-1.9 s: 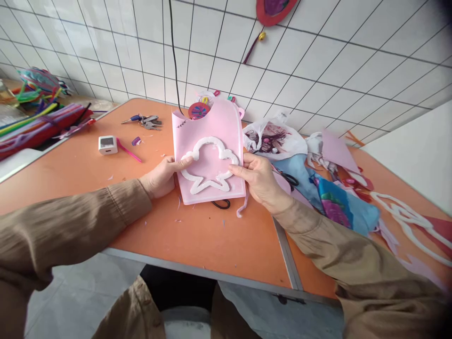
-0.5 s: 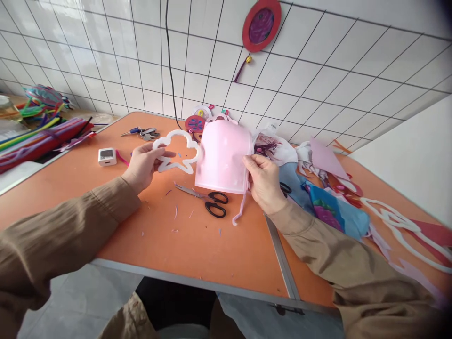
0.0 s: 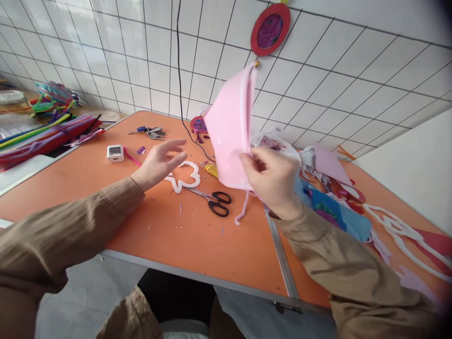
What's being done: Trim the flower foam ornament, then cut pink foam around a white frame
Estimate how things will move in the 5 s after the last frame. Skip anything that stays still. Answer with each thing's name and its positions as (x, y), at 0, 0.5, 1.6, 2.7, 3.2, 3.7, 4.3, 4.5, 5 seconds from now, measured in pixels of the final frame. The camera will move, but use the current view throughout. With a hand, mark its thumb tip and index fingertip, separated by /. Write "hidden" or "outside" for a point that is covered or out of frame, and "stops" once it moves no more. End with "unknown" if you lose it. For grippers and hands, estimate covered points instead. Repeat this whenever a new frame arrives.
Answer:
pink foam sheet: (232, 130) (181, 143) (198, 165) (198, 154) (197, 150) (194, 150) (191, 148) (187, 139) (202, 166)
left hand: (188, 153)/(189, 145) (185, 152)/(183, 153) (191, 160)/(191, 159) (190, 161)/(188, 161) (190, 155)/(188, 156) (187, 152)/(185, 155) (183, 150)/(182, 154) (181, 145)/(179, 144) (195, 167)/(192, 171)
right hand: (241, 154)/(245, 168) (193, 172)/(196, 167) (217, 150)/(226, 159) (214, 157)/(228, 167) (212, 157)/(231, 168) unknown

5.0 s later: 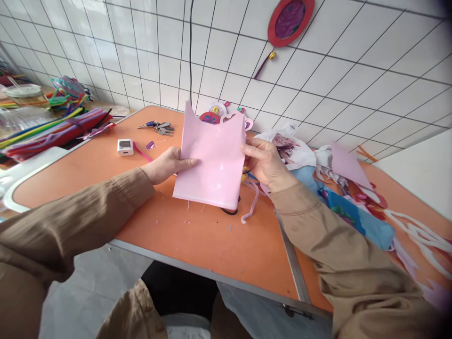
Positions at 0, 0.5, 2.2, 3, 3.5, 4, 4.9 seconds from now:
pink foam sheet: (212, 162) (214, 166) (204, 158) (204, 171) stops
black-handled scissors: (230, 209) hidden hidden (278, 167) (280, 170) stops
left hand: (205, 162)/(201, 167) (205, 165)/(203, 171) (197, 155)/(190, 163) (201, 164)/(195, 171) stops
right hand: (234, 146)/(240, 150) (244, 134)/(255, 150) unknown

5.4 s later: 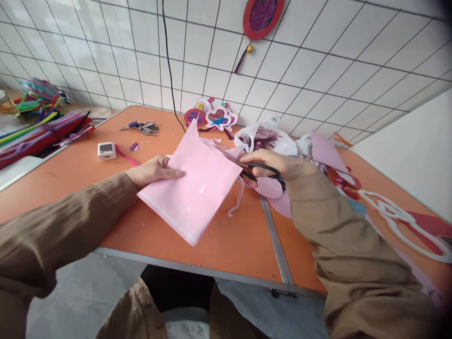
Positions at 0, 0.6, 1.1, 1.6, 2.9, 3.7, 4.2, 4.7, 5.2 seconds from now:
pink foam sheet: (192, 185) (194, 187) (193, 187) (193, 188) (198, 203) (190, 192) (170, 135) stops
black-handled scissors: (247, 169) (243, 166) (240, 168) (241, 169) hidden (229, 165) (198, 210) stops
left hand: (189, 175)/(187, 178) (191, 179)/(190, 181) (191, 179)/(189, 182) (190, 179)/(190, 182) (193, 189)/(191, 194) (187, 179)/(184, 182) (156, 136)/(162, 132) (157, 136)/(162, 134) (158, 138)/(163, 136)
right hand: (251, 173)/(245, 178) (243, 173)/(239, 177) (235, 180)/(232, 176) (240, 179)/(234, 177) unknown

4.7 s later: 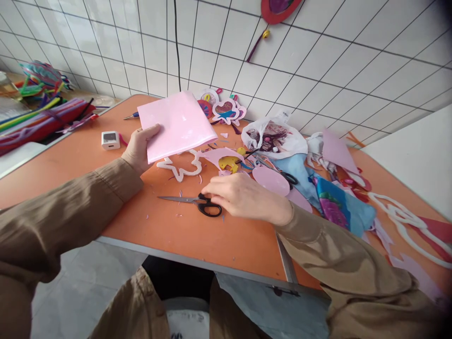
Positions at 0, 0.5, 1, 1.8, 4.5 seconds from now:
pink foam sheet: (175, 126) (177, 128) (176, 131) (176, 131) (153, 99)
pink foam offcut: (220, 155) (223, 155) (233, 162) (249, 172) hidden
thin pink foam strip: (244, 198) (244, 198) (244, 198) (257, 197) hidden
left hand: (162, 126)/(167, 124) (163, 128)/(169, 126) (163, 131)/(166, 129) (162, 130)/(165, 128) (137, 106)/(138, 104)
right hand: (211, 195)/(205, 197) (230, 161)/(218, 164) unknown

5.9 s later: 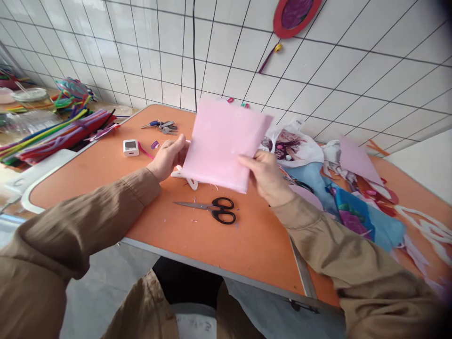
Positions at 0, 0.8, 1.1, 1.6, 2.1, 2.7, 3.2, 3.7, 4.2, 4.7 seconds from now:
pink foam sheet: (225, 144) (240, 143) (250, 137) (249, 133) (229, 153) (214, 168) stops
white flower-shaped foam frame: (185, 177) (195, 175) (199, 160) (170, 125) (214, 152) (217, 165) stops
right hand: (234, 157)/(237, 158) (246, 157)/(246, 154) (254, 153)/(257, 151) (256, 153)/(260, 152) (237, 164)/(241, 168) (227, 172)/(233, 178) (235, 162)/(243, 178) (238, 162)/(247, 179) (236, 164)/(246, 180) (234, 169)/(239, 180)

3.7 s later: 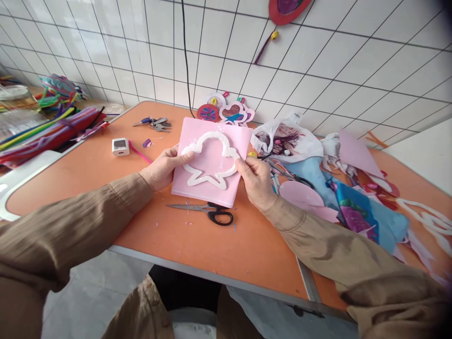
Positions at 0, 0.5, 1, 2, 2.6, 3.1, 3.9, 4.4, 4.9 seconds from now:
pink foam sheet: (211, 162) (210, 163) (211, 164) (211, 164) (210, 153) (210, 155) (208, 160) (210, 158) (211, 157)
left hand: (200, 154)/(199, 157) (201, 152)/(199, 157) (201, 153)/(199, 158) (196, 148)/(203, 150) (196, 147)/(198, 158) (196, 151)/(196, 159) (196, 151)/(201, 155) (196, 148)/(199, 153) (186, 139)/(199, 146)
right hand: (234, 159)/(244, 176) (231, 160)/(243, 178) (230, 167)/(236, 177) (230, 164)/(233, 168) (225, 167)/(228, 167) (222, 169)/(228, 169) (220, 174)/(224, 169) (223, 173)/(226, 168) (222, 173)/(225, 164)

